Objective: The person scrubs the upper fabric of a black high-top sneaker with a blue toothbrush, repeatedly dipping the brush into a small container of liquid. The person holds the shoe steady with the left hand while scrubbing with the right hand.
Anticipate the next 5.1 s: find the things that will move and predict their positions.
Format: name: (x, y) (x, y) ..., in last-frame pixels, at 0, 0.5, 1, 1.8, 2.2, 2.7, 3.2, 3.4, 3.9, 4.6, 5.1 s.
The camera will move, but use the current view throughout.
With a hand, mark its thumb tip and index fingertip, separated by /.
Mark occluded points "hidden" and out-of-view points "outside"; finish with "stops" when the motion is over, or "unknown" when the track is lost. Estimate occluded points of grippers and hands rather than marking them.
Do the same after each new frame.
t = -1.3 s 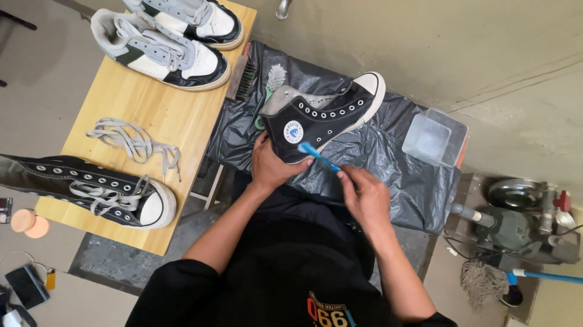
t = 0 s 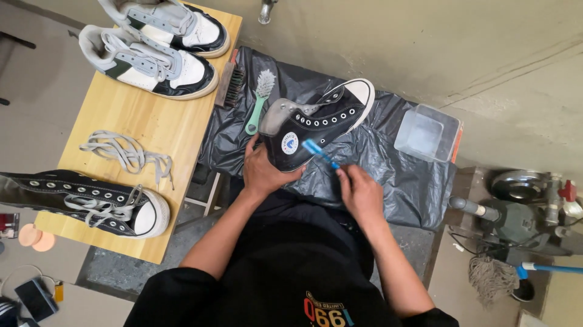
black high-top sneaker: (314, 125) (323, 130) (325, 131) (323, 132) (327, 125) (325, 127) stops
blue toothbrush: (327, 159) (318, 171) (346, 154) (325, 166) (366, 135) (360, 138) (339, 148) (363, 132) (357, 140) (352, 140) (371, 133)
left hand: (305, 167)/(279, 144) (310, 170)/(286, 139) (309, 172)/(287, 143) (311, 173)/(284, 143) (313, 166)/(289, 135) (310, 168)/(285, 141) stops
right hand: (338, 173)/(343, 177) (330, 186)/(332, 187) (355, 169)/(356, 169) (336, 180)/(338, 181) (375, 152)/(376, 156) (370, 152)/(371, 156) (347, 164)/(351, 167) (369, 147)/(372, 151) (361, 158)/(364, 161) (355, 161)/(354, 148) (376, 155)/(375, 143)

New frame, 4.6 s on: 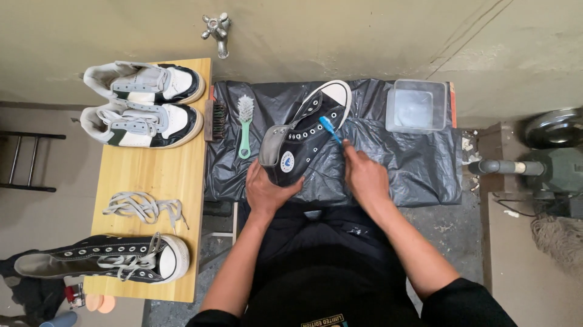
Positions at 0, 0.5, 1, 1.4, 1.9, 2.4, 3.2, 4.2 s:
blue toothbrush: (337, 138) (352, 126) (319, 153) (326, 149) (347, 136) (352, 135) (336, 143) (297, 177)
right hand: (346, 157)/(341, 145) (363, 145)/(360, 134) (330, 170)/(325, 160) (337, 169)/(332, 154) (362, 154)/(357, 142) (364, 154)/(360, 141) (346, 164)/(341, 152) (310, 196)/(303, 184)

